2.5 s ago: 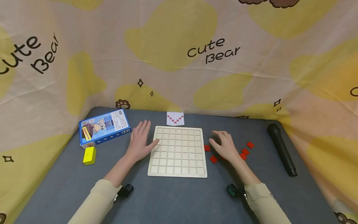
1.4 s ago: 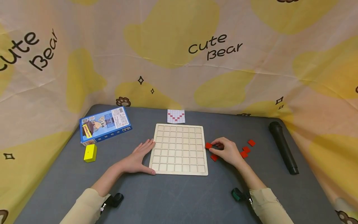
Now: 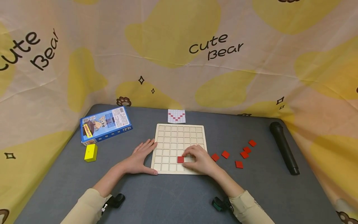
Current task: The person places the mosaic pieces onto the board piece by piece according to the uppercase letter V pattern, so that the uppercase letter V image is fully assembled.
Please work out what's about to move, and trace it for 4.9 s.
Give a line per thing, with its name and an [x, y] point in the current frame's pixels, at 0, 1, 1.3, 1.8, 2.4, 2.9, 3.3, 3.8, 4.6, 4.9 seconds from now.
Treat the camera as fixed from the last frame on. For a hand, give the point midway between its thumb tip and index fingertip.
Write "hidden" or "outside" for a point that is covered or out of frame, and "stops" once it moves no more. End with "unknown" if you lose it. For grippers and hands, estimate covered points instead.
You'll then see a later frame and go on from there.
red square mosaic tile: [215, 157] [215, 157] [215, 157] [213, 155] [188, 153] [175, 153] stops
right hand: [181, 162] [215, 156] [215, 157] [213, 156] [189, 155] [176, 154] [174, 153] [178, 152] [212, 151] [221, 153]

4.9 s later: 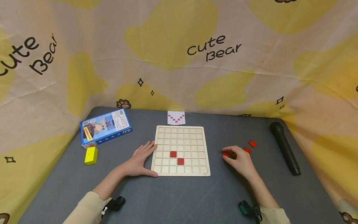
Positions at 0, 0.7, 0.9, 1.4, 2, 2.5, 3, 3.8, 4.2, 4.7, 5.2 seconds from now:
red square mosaic tile: [225, 155] [225, 155] [222, 153] [208, 150] [185, 148] [171, 148] [167, 147] stops
right hand: [221, 154] [223, 156] [221, 155] [206, 151] [183, 149] [169, 149] [165, 147] [177, 147] [197, 150] [226, 159] [237, 166]

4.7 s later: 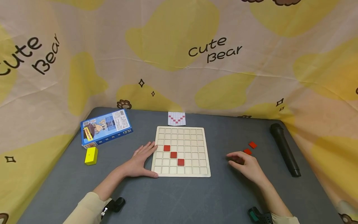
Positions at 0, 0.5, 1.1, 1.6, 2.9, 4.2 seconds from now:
red square mosaic tile: [239, 166] [239, 166] [234, 162] [218, 156] [178, 147] [160, 142]
right hand: [226, 159] [237, 167] [230, 162] [214, 157] [174, 148] [157, 142]

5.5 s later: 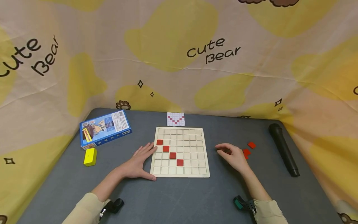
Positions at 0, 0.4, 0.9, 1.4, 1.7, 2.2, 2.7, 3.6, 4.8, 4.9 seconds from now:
red square mosaic tile: [246, 157] [244, 157] [241, 156] [235, 154] [229, 153] [207, 152] [188, 154] stops
right hand: [215, 149] [234, 153] [240, 157] [233, 156] [227, 154] [204, 153] [186, 155] [186, 156] [238, 149] [241, 150]

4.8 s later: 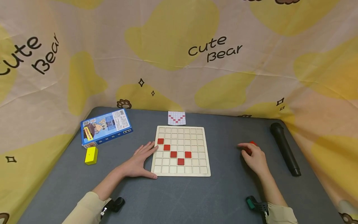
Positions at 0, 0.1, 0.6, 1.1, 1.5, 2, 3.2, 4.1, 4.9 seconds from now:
red square mosaic tile: [247, 151] [247, 151] [241, 151] [235, 150] [221, 149] [201, 147] [194, 148] stops
right hand: [239, 149] [242, 149] [240, 152] [234, 151] [220, 149] [200, 148] [200, 146] [236, 141] [251, 144]

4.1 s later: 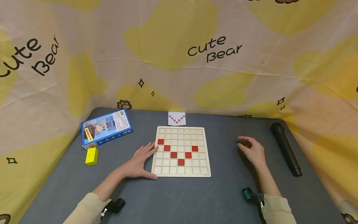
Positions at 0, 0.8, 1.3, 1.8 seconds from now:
red square mosaic tile: hidden [253, 144] [253, 145] [244, 144]
right hand: [237, 141] [251, 144] [251, 144] [242, 142]

